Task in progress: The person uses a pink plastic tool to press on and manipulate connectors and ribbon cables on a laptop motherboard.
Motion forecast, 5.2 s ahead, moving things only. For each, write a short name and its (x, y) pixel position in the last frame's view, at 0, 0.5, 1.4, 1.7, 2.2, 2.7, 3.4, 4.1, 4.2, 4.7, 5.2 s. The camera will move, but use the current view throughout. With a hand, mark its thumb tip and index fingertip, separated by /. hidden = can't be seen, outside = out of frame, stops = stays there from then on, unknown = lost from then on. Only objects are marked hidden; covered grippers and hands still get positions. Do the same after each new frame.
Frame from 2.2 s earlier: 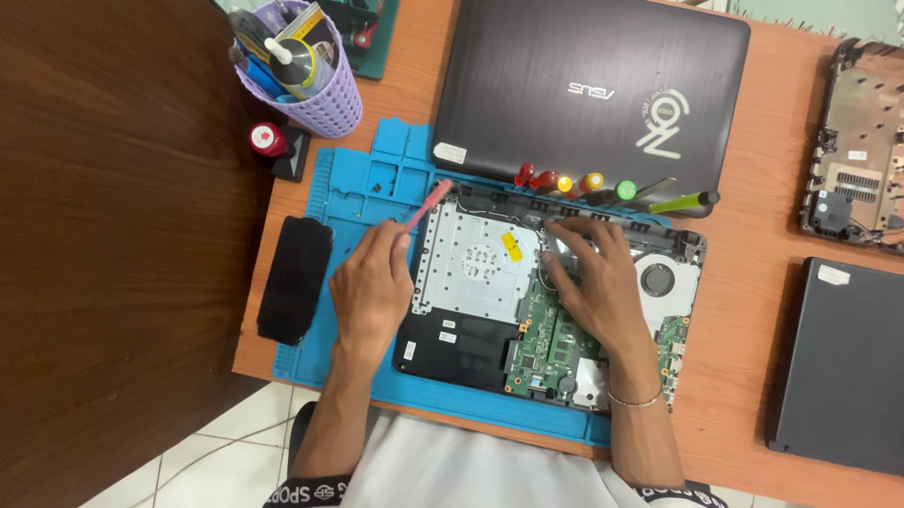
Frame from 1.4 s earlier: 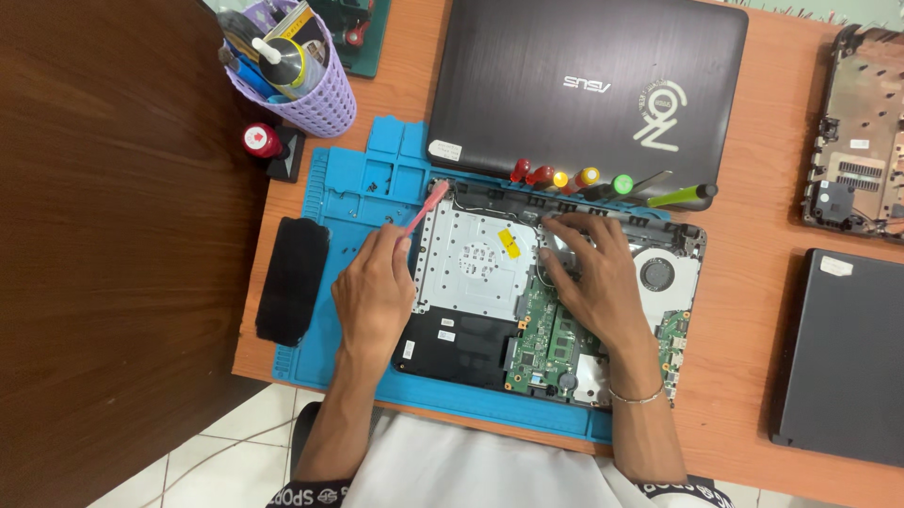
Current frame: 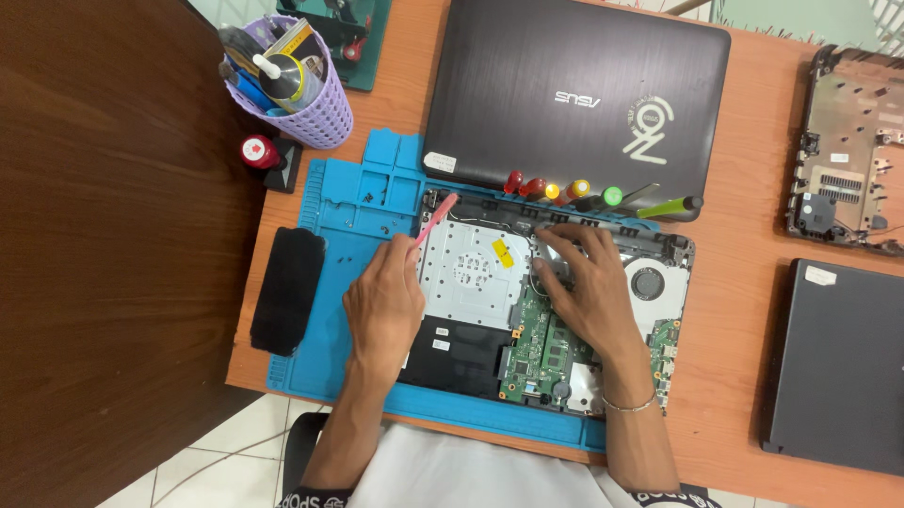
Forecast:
pink plastic toothbrush: (427, 230) (425, 227) (422, 207) (426, 209) (444, 224) (427, 214) (403, 208) (402, 244) (402, 252) (400, 248) (395, 286)
left hand: (413, 252)/(409, 255) (406, 252)/(402, 253) (393, 246)/(400, 225) (402, 251)/(404, 225) (419, 255)/(421, 228) (410, 239)/(403, 237) (390, 224)/(387, 226) (385, 266)/(382, 265) (386, 273)/(382, 275) (387, 269)/(382, 272) (380, 308)/(379, 306)

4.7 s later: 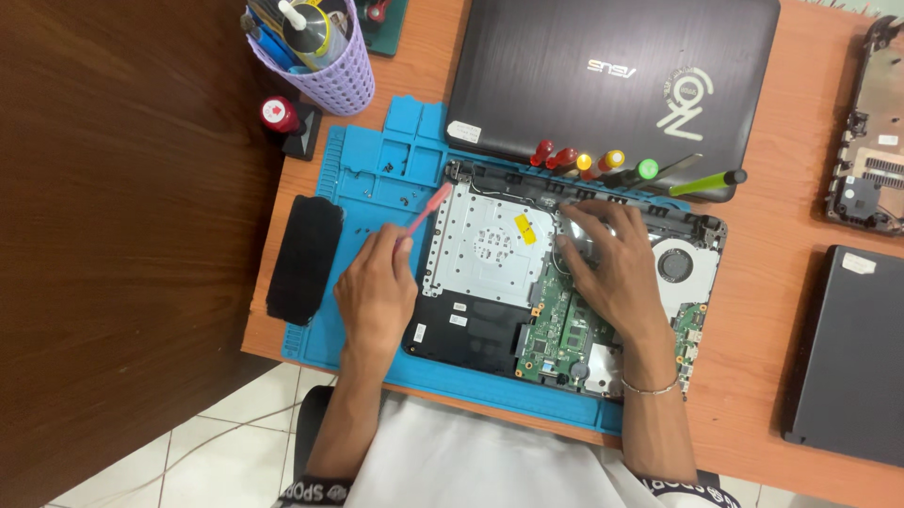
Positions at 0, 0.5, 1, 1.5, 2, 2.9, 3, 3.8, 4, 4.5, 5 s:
pink plastic toothbrush: (421, 217) (414, 256) (418, 263) (405, 295) (400, 297) (417, 296) (421, 300) (408, 292) (397, 295) (401, 304) (399, 305)
left hand: (407, 238)/(401, 242) (398, 278)/(396, 276) (401, 288)/(398, 283) (379, 313)/(381, 313) (373, 313)/(375, 310) (390, 314)/(389, 315) (396, 317)/(395, 317) (382, 311)/(384, 310) (371, 313)/(371, 313) (373, 327)/(366, 327) (369, 323)/(365, 321)
right hand: (560, 240)/(564, 207) (560, 241)/(565, 210) (560, 243)/(563, 210) (535, 268)/(546, 218) (532, 274)/(544, 221) stops

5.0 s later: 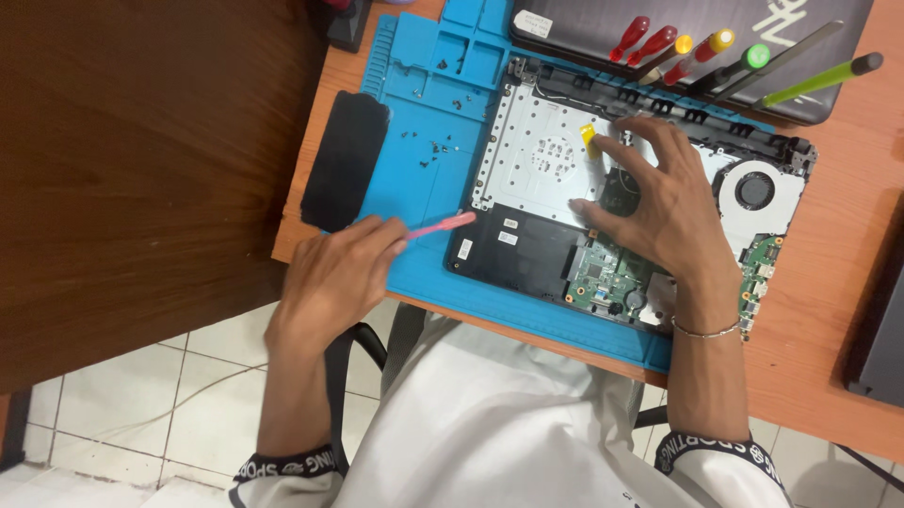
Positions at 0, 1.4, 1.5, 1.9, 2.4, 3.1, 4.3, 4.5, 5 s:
pink plastic toothbrush: (431, 229) (485, 221) (489, 220) (503, 220) (515, 210) (537, 199) (574, 180) (567, 192) (556, 196)
left hand: (398, 244)/(394, 243) (456, 220)/(456, 220) (461, 221)/(457, 221) (477, 226)/(473, 220) (491, 214)/(485, 215) (516, 211)/(510, 214) (541, 186)/(539, 184) (535, 196)/(530, 194) (527, 199)/(522, 197)
right hand: (577, 207)/(598, 144) (569, 224)/(585, 156) (568, 225)/(584, 158) (578, 236)/(587, 168) (584, 244)/(602, 173) (588, 240)/(613, 165) (604, 236)/(633, 194) stops

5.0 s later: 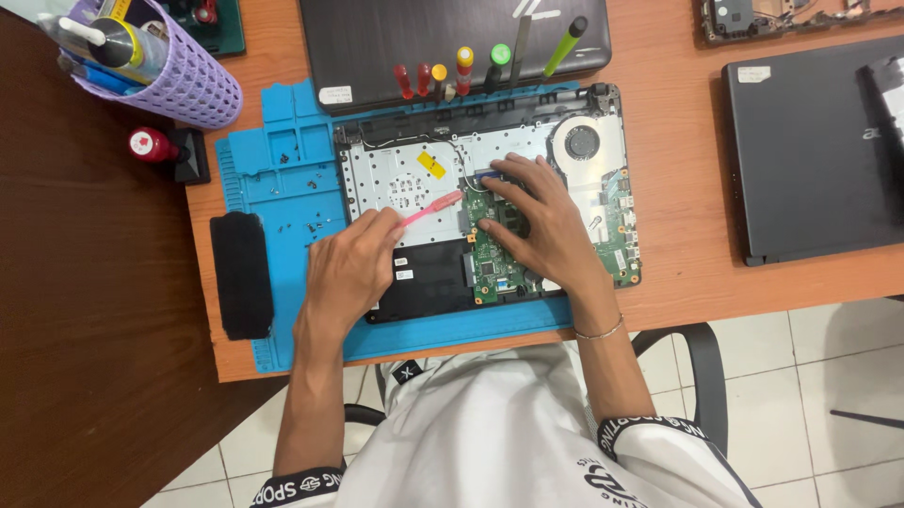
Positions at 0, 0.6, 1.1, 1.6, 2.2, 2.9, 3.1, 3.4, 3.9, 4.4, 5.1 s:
pink plastic toothbrush: (421, 214) (434, 203) (450, 202) (457, 216) (467, 212) (471, 211) (457, 212) (457, 214) (470, 214) (455, 212) (469, 188)
left hand: (398, 229)/(395, 229) (409, 217)/(406, 219) (429, 214)/(425, 214) (432, 231)/(427, 236) (445, 225)/(441, 223) (447, 222)/(445, 218) (431, 221)/(431, 218) (430, 220)/(428, 221) (450, 221)/(444, 220) (432, 216)/(428, 219) (441, 203)/(440, 197)
right hand: (482, 226)/(486, 182) (501, 220)/(501, 188) (503, 219)/(505, 186) (508, 219)/(509, 190) (519, 228)/(520, 199) stops

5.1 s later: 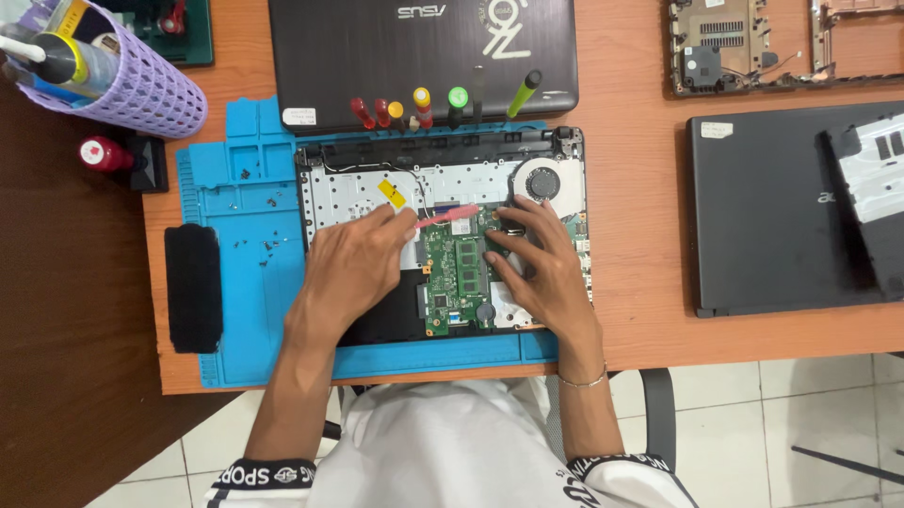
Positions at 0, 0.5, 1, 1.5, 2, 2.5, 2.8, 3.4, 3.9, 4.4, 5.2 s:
pink plastic toothbrush: (434, 220) (435, 235) (442, 228) (441, 226) (442, 229) (431, 212) (437, 212) (444, 214) (397, 220) stops
left hand: (404, 233)/(405, 227) (407, 247)/(407, 239) (413, 241)/(412, 235) (395, 234)/(416, 221) (393, 238)/(411, 229) (407, 219)/(401, 215) (414, 219)/(411, 212) (418, 220)/(417, 213) (368, 225)/(366, 220) stops
right hand: (488, 257)/(489, 233) (489, 256)/(489, 232) (503, 246)/(498, 234) stops

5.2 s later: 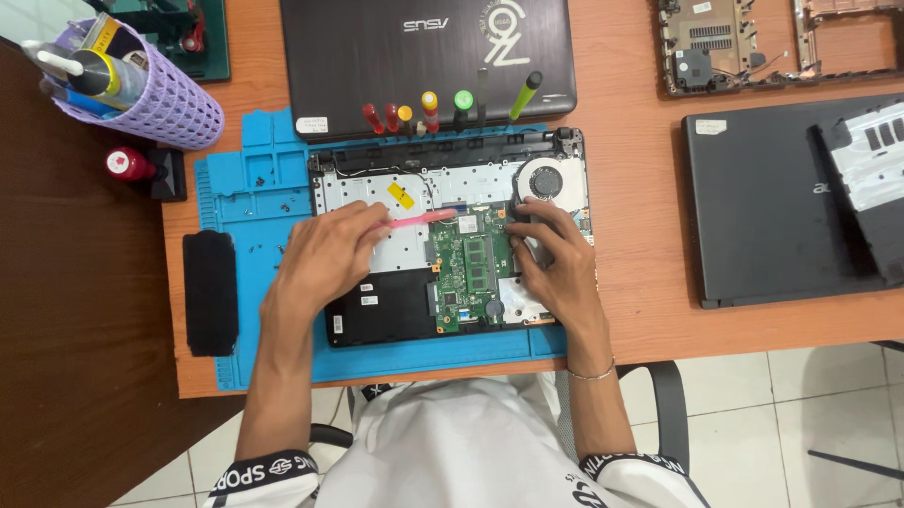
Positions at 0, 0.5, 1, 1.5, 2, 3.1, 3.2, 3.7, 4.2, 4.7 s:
pink plastic toothbrush: (411, 222) (431, 218) (446, 215) (466, 217) (459, 214) (467, 217) (474, 215) (461, 231) (468, 224) (466, 243)
left hand: (384, 227)/(381, 224) (406, 226)/(403, 223) (422, 223)/(421, 216) (439, 224)/(434, 220) (433, 222)/(425, 220) (439, 221)/(438, 220) (446, 220)/(446, 217) (438, 240)/(434, 233) (438, 238)/(442, 227) (441, 257)/(439, 246)
right hand: (516, 242)/(510, 228) (519, 241)/(514, 227) (530, 246)/(525, 232) stops

